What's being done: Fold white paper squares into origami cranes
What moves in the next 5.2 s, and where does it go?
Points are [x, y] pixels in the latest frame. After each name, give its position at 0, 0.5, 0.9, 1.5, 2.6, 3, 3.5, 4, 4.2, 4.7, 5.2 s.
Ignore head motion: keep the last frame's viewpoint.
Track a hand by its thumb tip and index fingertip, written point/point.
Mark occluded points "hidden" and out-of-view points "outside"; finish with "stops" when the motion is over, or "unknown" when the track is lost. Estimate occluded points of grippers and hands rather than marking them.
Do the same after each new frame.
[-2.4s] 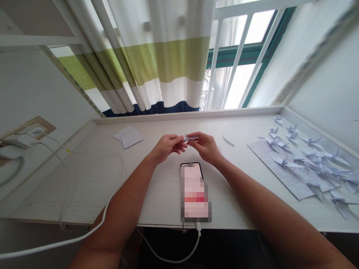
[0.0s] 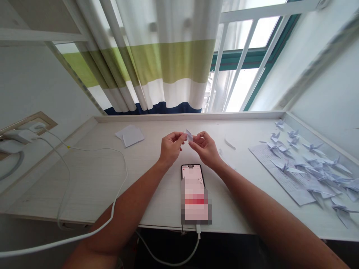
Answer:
left hand: [188, 134]/[187, 135] [190, 136]/[189, 138] [189, 133]/[189, 137] [191, 136]/[191, 139] [191, 136]/[193, 138] [191, 138]/[193, 140] [192, 138]/[193, 141] [192, 138]/[192, 141] [192, 138]/[192, 140] [195, 140]/[194, 141] [194, 141]/[192, 144]
right hand: [189, 142]/[195, 140] [190, 141]/[192, 139] [191, 142]/[191, 140] [191, 139]/[192, 138] [195, 135]/[193, 137] [194, 138]/[193, 138] stops

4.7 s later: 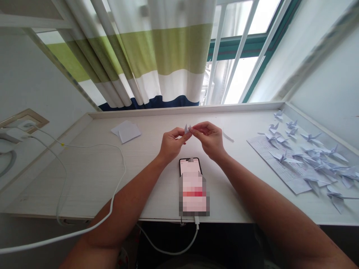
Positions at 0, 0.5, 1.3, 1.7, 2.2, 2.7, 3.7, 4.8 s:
left hand: [192, 133]/[191, 134] [192, 134]/[189, 138] [195, 139]/[193, 141] [190, 130]/[189, 133] [186, 128]/[185, 130] [185, 129]/[187, 128] [185, 131]/[184, 130] [185, 129]/[183, 128]
right hand: [190, 130]/[195, 129] [190, 131]/[191, 128] [193, 129]/[194, 135] [188, 134]/[186, 131] [186, 133]/[185, 132] [188, 133]/[189, 137] [192, 131]/[192, 135] [190, 131]/[189, 131]

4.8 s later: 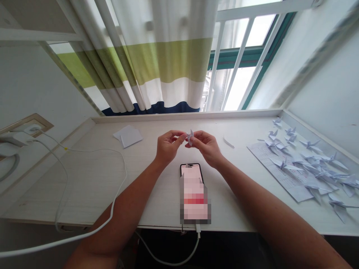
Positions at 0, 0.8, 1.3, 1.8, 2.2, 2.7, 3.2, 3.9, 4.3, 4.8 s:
left hand: [187, 135]/[185, 134] [186, 136]/[180, 127] [183, 134]/[182, 131] [186, 135]/[187, 135] [185, 135]/[185, 137] [184, 135]/[185, 137] [183, 135]/[183, 138] [187, 138]/[185, 136] [186, 137]/[183, 130] [185, 136]/[182, 129]

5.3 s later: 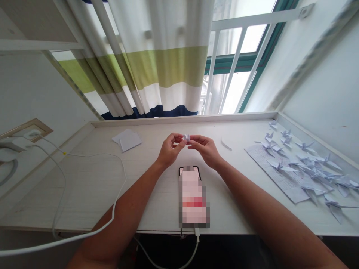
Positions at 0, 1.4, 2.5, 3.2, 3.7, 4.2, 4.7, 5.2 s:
white origami crane: [187, 140] [188, 141] [251, 138] stops
white paper square: [130, 140] [130, 140] [130, 140] [130, 140] [130, 140] [127, 138] [125, 138] [152, 122]
left hand: [186, 140]/[183, 138] [186, 141]/[185, 140] [253, 135]/[252, 135] [186, 134]/[187, 130] [127, 150]/[128, 144] [123, 148]/[127, 148] [126, 147]/[127, 148] [141, 126]/[142, 129]
right hand: [189, 142]/[188, 137] [190, 142]/[189, 139] [255, 134]/[255, 134] [205, 131]/[203, 126] [138, 145]/[135, 143] [136, 144]/[134, 144] [133, 143]/[133, 145] [159, 118]/[161, 117]

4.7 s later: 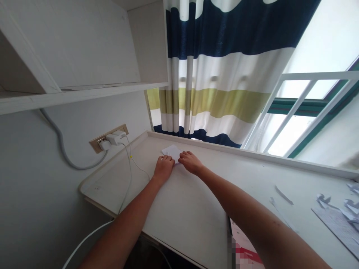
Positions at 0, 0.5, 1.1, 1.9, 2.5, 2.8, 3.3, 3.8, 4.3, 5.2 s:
white paper square: [173, 154] [206, 149] [235, 173] [234, 174] [234, 174] [234, 175] [232, 173] [234, 175] [235, 180] [244, 192]
left hand: [174, 163]/[174, 164] [201, 152]/[197, 153] [230, 170]/[227, 170] [230, 174]/[227, 170] [227, 175]/[224, 169] [225, 173]/[223, 171] [227, 174]/[224, 164] [227, 173]/[225, 170] [231, 175]/[227, 174] [244, 188]/[239, 193]
right hand: [181, 161]/[180, 162] [219, 149]/[217, 147] [249, 174]/[245, 174] [250, 179]/[246, 173] [251, 178]/[249, 174] [252, 176]/[249, 175] [251, 176]/[247, 175] [249, 179]/[246, 174] [247, 180]/[245, 176] [249, 178]/[245, 180]

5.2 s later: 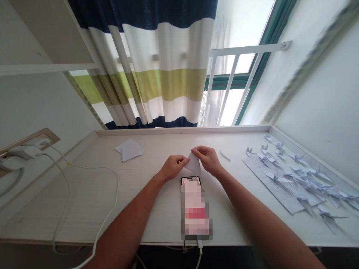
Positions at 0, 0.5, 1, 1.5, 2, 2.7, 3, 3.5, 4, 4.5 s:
white paper square: [194, 163] [193, 161] [190, 154] [190, 154] [187, 151] [184, 148] [187, 151] [195, 162] stops
left hand: [190, 159]/[189, 165] [189, 158]/[190, 163] [187, 153]/[187, 158] [189, 154]/[188, 159] [185, 152]/[184, 155] [182, 150]/[180, 154] [185, 153]/[182, 157] [190, 160]/[188, 164] [192, 161]/[191, 165] [192, 160]/[192, 162]
right hand: [192, 149]/[192, 153] [196, 146]/[191, 150] [191, 150]/[192, 158] [191, 150]/[191, 158] [191, 152]/[191, 160] [193, 154]/[194, 162] [192, 155]/[193, 159] [194, 149]/[190, 153] [199, 144]/[194, 150] [196, 145]/[192, 151]

